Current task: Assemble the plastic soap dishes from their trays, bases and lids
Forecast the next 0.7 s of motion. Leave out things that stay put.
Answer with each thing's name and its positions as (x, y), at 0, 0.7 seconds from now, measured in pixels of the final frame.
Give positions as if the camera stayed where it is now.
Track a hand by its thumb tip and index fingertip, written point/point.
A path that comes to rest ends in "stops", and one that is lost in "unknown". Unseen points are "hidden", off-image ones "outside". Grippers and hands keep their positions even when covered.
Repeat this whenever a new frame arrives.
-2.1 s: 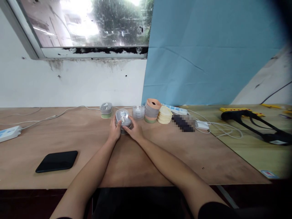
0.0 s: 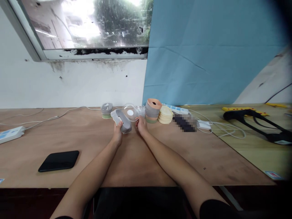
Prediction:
clear plastic soap dish lid: (130, 113) (139, 112)
right hand: (140, 115)/(136, 120) (144, 109)/(140, 113)

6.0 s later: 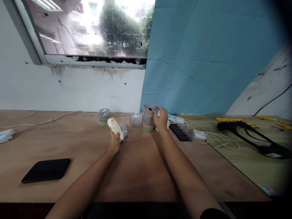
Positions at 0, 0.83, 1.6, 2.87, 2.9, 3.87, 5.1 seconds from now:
cream soap dish base: (115, 129) (117, 128) (127, 120) (163, 117) stops
clear plastic soap dish lid: (124, 128) (124, 128) (124, 128) (124, 128) (124, 129) (125, 129) (130, 132)
gray slotted soap dish tray: (125, 133) (125, 133) (125, 133) (124, 132) (124, 132) (125, 132) (129, 137)
left hand: (118, 131)/(114, 125) (125, 135)/(110, 123) (119, 130)/(112, 122) (122, 133)/(120, 129) (123, 133)/(120, 129) (125, 137)/(119, 127) (125, 134)/(120, 128)
right hand: (156, 111)/(155, 107) (125, 139)/(124, 135) (134, 131)/(133, 128) (165, 122)/(170, 118) (164, 122)/(170, 118) (138, 133)/(139, 124) (135, 132)/(134, 126)

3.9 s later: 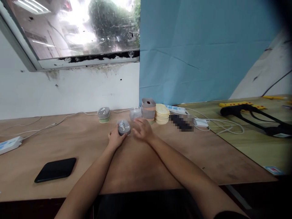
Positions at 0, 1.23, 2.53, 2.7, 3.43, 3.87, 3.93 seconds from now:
clear plastic soap dish lid: (124, 126) (129, 129) (127, 105) (136, 112) stops
gray slotted soap dish tray: (124, 128) (129, 133) (136, 136) stops
left hand: (126, 134)/(119, 125) (125, 131)/(121, 125) (127, 106)/(127, 106) (136, 108)/(134, 107) (137, 112)/(132, 107) (127, 127)/(126, 125) (127, 128)/(127, 126)
right hand: (138, 128)/(137, 119) (135, 127)/(133, 122) (143, 131)/(141, 124) (142, 132)/(139, 126) (145, 129)/(142, 125) (140, 146)/(137, 128) (138, 148)/(134, 131)

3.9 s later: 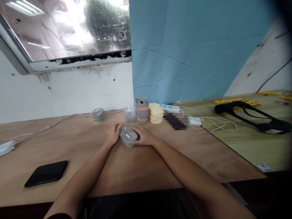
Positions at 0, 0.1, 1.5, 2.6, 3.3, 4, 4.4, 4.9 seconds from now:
gray slotted soap dish tray: (128, 136) (128, 136) (123, 123) (141, 100) stops
cream soap dish base: hidden hidden (130, 144) (129, 140) (130, 140) (127, 137) (126, 132) (125, 129)
left hand: (120, 127)/(120, 125) (120, 128)/(121, 126) (124, 133)/(125, 137) (123, 132)/(124, 129) (123, 132)/(123, 130) (123, 136)/(120, 132) (122, 132)/(121, 127) (128, 136)/(129, 132)
right hand: (132, 145)/(129, 128) (131, 148)/(127, 130) (130, 137)/(126, 134) (141, 104)/(144, 98) (138, 111)/(139, 107) (128, 147)/(126, 133) (129, 141)/(127, 130) (129, 139)/(127, 128)

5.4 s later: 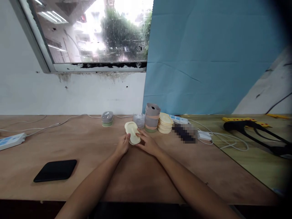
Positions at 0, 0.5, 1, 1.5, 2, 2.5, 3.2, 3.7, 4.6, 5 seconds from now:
cream soap dish base: (132, 133) (147, 123) (132, 131) (135, 135) (135, 133) (136, 130) (141, 129) (139, 139) (137, 128) (140, 133)
left hand: (129, 133)/(132, 139) (137, 141)/(139, 140) (135, 140)/(136, 138) (135, 140)/(134, 130) (135, 140)/(134, 129) (135, 141)/(134, 129) (135, 140)/(137, 132) (134, 142)/(136, 130) (135, 140)/(137, 139) (139, 145)/(139, 140)
right hand: (137, 144)/(135, 134) (149, 136)/(149, 130) (139, 141)/(136, 137) (138, 142)/(136, 136) (138, 142)/(136, 136) (139, 140)/(137, 137) (141, 139)/(137, 135) (141, 140)/(137, 133) (141, 139)/(139, 133) (142, 137)/(140, 135)

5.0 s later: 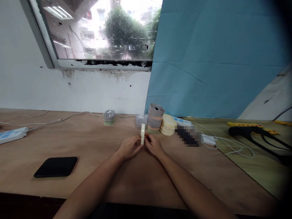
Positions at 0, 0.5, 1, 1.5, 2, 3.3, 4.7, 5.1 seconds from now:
cream soap dish base: (143, 134) (144, 134) (138, 128) (136, 127) (137, 126) (169, 120) stops
gray soap dish with clear lid: (109, 115) (109, 115) (109, 115) (109, 115) (109, 115) (109, 115) (110, 114) (129, 127)
left hand: (141, 146)/(141, 141) (141, 146)/(142, 136) (138, 141)/(138, 140) (135, 137)/(135, 139) (139, 141)/(138, 139) (139, 144)/(140, 142) (114, 117)/(106, 112) (132, 135)/(126, 125)
right hand: (145, 138)/(143, 135) (145, 139)/(143, 136) (144, 138)/(142, 134) (142, 141)/(138, 138) (144, 139)/(140, 135) (170, 126)/(174, 123) (178, 128)/(182, 121) (166, 133)/(166, 129)

